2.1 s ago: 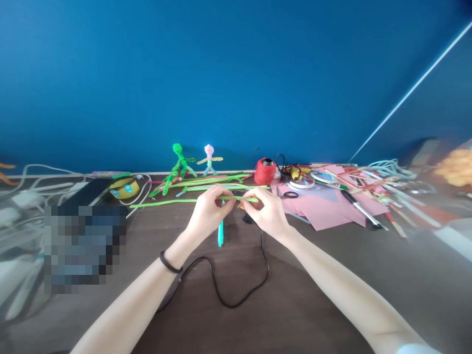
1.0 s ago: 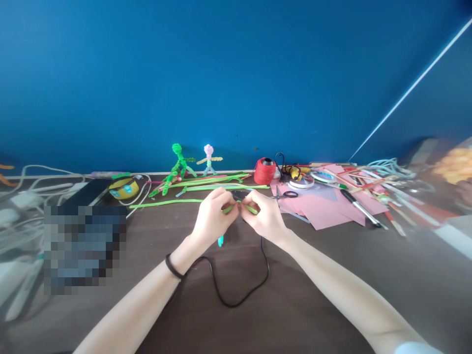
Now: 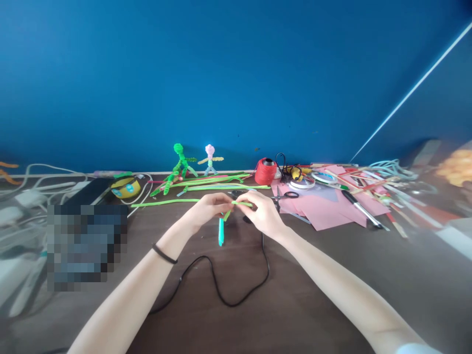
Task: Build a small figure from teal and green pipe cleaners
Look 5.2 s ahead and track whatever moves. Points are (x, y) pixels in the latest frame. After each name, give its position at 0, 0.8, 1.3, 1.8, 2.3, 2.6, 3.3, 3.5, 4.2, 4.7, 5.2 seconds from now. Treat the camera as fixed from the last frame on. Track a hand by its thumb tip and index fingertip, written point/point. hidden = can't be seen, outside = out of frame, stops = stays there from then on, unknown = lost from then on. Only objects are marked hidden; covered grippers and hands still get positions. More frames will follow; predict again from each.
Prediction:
short light green pipe cleaner piece: (234, 205) (200, 213) (209, 218) (218, 224) stops
teal pipe cleaner figure: (221, 228) (221, 228) (219, 225) (213, 202) (212, 197) (214, 199) (217, 205) stops
black hot glue gun: (246, 208) (245, 201) (244, 196) (247, 188) (250, 192) (249, 195) (244, 201) stops
black-handled scissors: (282, 196) (282, 196) (282, 196) (288, 207) (293, 225) (286, 227) stops
left hand: (236, 205)/(235, 208) (203, 211)/(206, 210) (226, 211)/(214, 222) (215, 198)/(214, 201) (217, 193)/(216, 197) (220, 196)/(221, 199) (223, 199)/(224, 205) stops
right hand: (239, 204)/(236, 205) (242, 210)/(251, 201) (249, 208)/(254, 196) (248, 202)/(251, 195) (247, 211)/(248, 197) (246, 216)/(241, 206) (236, 208)/(238, 217) (236, 209)/(238, 219) (237, 210)/(240, 224) stops

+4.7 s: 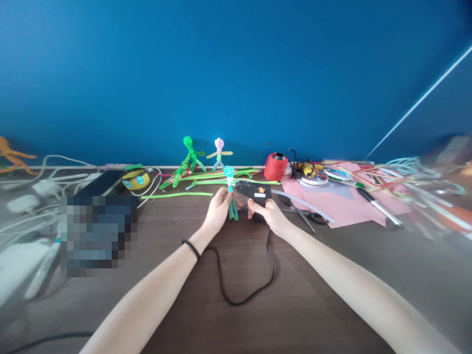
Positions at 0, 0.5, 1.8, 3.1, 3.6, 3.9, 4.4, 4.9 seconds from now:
short light green pipe cleaner piece: (235, 209) (235, 209) (235, 209) (235, 209) (235, 209) (235, 209) (241, 206) (244, 195)
teal pipe cleaner figure: (231, 191) (231, 191) (228, 190) (221, 191) (221, 190) (221, 191) (225, 192) (225, 191)
left hand: (235, 191)/(235, 196) (235, 191)/(235, 197) (231, 191)/(231, 197) (221, 192)/(223, 199) (221, 192)/(223, 199) (221, 192)/(222, 199) (226, 192)/(227, 198) (227, 191)/(227, 196)
right hand: (248, 202)/(252, 217) (249, 201)/(251, 217) (251, 197)/(249, 199) (262, 196)/(262, 198) (267, 193)/(274, 191) (241, 216)/(233, 210) (254, 204)/(243, 200) (255, 201)/(248, 200)

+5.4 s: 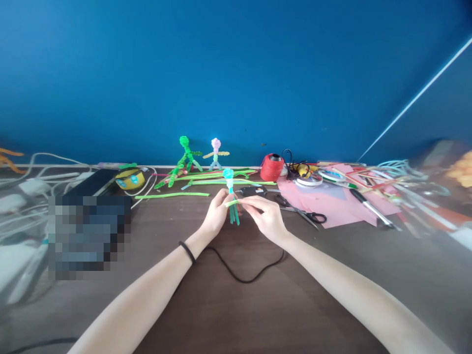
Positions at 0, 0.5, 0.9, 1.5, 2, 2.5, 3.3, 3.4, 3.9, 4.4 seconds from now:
teal pipe cleaner figure: (232, 196) (235, 197) (233, 196) (240, 199) stops
left hand: (236, 194)/(235, 200) (238, 196)/(236, 199) (238, 197)/(237, 200) (244, 201)/(243, 202) (245, 201)/(244, 202) (245, 202)/(245, 201) (248, 208)/(243, 204) (247, 205)/(243, 203) (243, 198)/(243, 203) (242, 198)/(244, 200)
right hand: (246, 205)/(237, 203) (250, 203)/(246, 197) (245, 208)/(244, 207) (246, 202)/(249, 205) (248, 200)/(251, 205) (249, 200)/(252, 205) (249, 202)/(252, 206) (249, 202)/(251, 206) (249, 202)/(250, 206) (251, 205)/(251, 192)

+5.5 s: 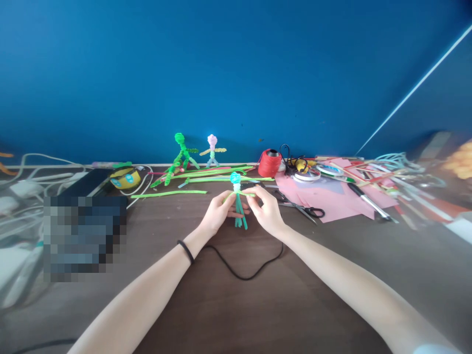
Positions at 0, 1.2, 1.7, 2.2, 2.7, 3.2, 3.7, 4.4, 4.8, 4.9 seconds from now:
left hand: (239, 194)/(243, 196) (244, 198)/(249, 199) (245, 198)/(245, 204) stops
right hand: (251, 196)/(243, 195) (248, 197)/(250, 200) (249, 196)/(253, 200) (249, 196)/(252, 201) (248, 196)/(252, 200) stops

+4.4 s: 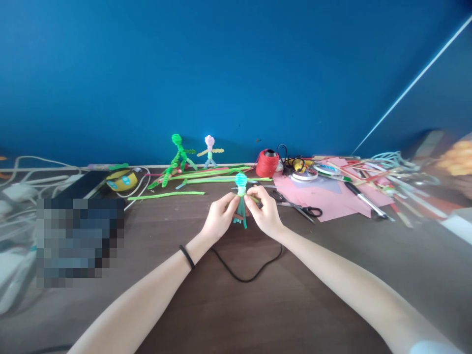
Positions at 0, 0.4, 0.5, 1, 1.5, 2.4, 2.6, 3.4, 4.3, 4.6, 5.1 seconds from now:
left hand: (240, 198)/(242, 206) (240, 197)/(240, 206) (240, 197)/(240, 207) (237, 201)/(234, 212) (237, 203)/(234, 214) (238, 199)/(233, 212) (238, 198)/(233, 212) (240, 196)/(242, 201) (241, 195)/(241, 199) (239, 193)/(236, 193) (241, 192)/(238, 197)

